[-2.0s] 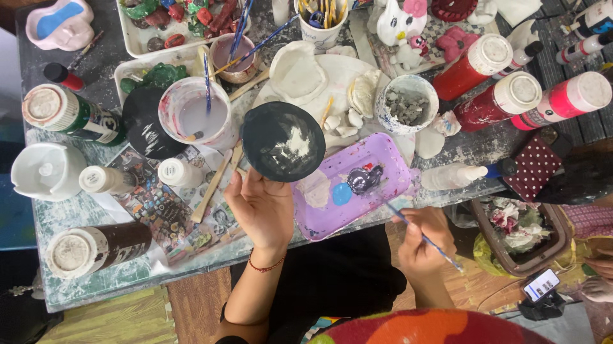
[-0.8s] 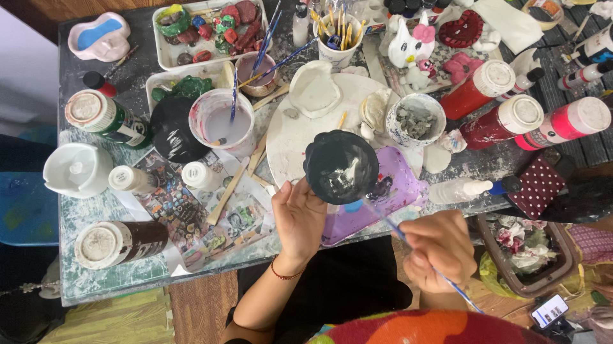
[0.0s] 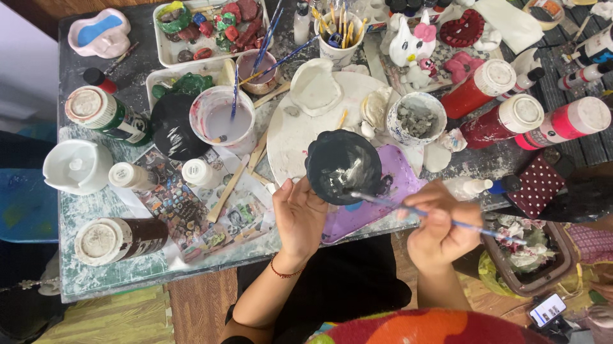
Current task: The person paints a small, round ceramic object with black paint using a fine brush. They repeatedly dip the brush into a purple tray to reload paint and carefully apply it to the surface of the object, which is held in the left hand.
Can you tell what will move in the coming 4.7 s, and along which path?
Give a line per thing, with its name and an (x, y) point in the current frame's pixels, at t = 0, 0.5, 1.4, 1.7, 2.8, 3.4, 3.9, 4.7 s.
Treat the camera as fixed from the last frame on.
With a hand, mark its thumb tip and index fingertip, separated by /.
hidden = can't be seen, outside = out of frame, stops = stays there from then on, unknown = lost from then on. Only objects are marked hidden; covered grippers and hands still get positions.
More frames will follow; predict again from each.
small black ceramic bowl: (343, 167) (343, 171) (326, 163) (335, 166) (347, 169) (351, 171) (350, 172) (338, 165)
fine blue paintbrush: (439, 219) (440, 239) (429, 225) (461, 228) (436, 237) (453, 233) (451, 210) (428, 229)
left hand: (285, 183)/(323, 172) (286, 186)/(326, 174) (272, 185)/(314, 164) (279, 184)/(317, 168) (289, 185)/(332, 170) (292, 185)/(334, 171) (291, 185)/(332, 171) (283, 184)/(320, 169)
right hand: (439, 218)/(441, 211) (433, 237)/(430, 223) (426, 219)/(425, 216) (483, 227)/(470, 221) (444, 240)/(442, 225) (457, 227)/(453, 216) (457, 204)/(452, 204) (423, 225)/(421, 223)

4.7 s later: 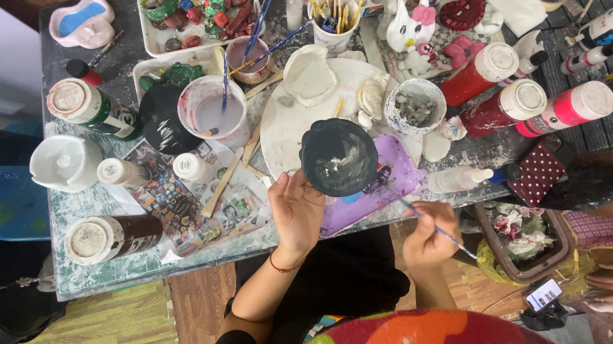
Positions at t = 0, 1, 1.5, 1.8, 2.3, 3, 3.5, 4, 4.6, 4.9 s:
small black ceramic bowl: (338, 157) (353, 163) (351, 162) (353, 162) (350, 160) (335, 153) (344, 156) (346, 157) (299, 148) (286, 149)
fine blue paintbrush: (430, 222) (413, 244) (448, 249) (438, 246) (431, 250) (430, 230) (420, 235) (418, 229) (372, 187) (414, 233)
left hand: (281, 177)/(320, 160) (292, 177)/(335, 163) (291, 177)/(334, 161) (291, 177)/(335, 160) (290, 176)/(332, 158) (277, 172)/(316, 156) (284, 173)/(327, 157) (287, 172)/(330, 157) (239, 173)/(284, 148) (228, 175)/(266, 146)
right hand: (425, 218)/(423, 216) (407, 241)/(409, 228) (439, 244)/(445, 228) (439, 241)/(437, 225) (422, 238)/(420, 225) (422, 223)/(418, 210) (412, 230)/(412, 216) (413, 231)/(415, 214) (384, 204)/(366, 182) (392, 220)/(397, 211)

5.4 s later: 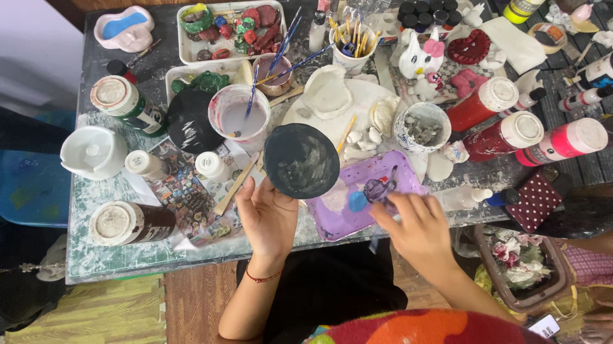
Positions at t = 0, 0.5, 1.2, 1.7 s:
small black ceramic bowl: (301, 161) (296, 161) (296, 162) (263, 177)
fine blue paintbrush: (384, 209) (370, 213) (355, 219) (355, 219)
left hand: (246, 179)/(282, 153) (242, 182)/(277, 158) (242, 184)/(278, 165) (211, 199)/(252, 176)
right hand: (387, 215)/(378, 207) (376, 222)/(369, 207) (365, 211)/(359, 189) (297, 161)/(278, 156)

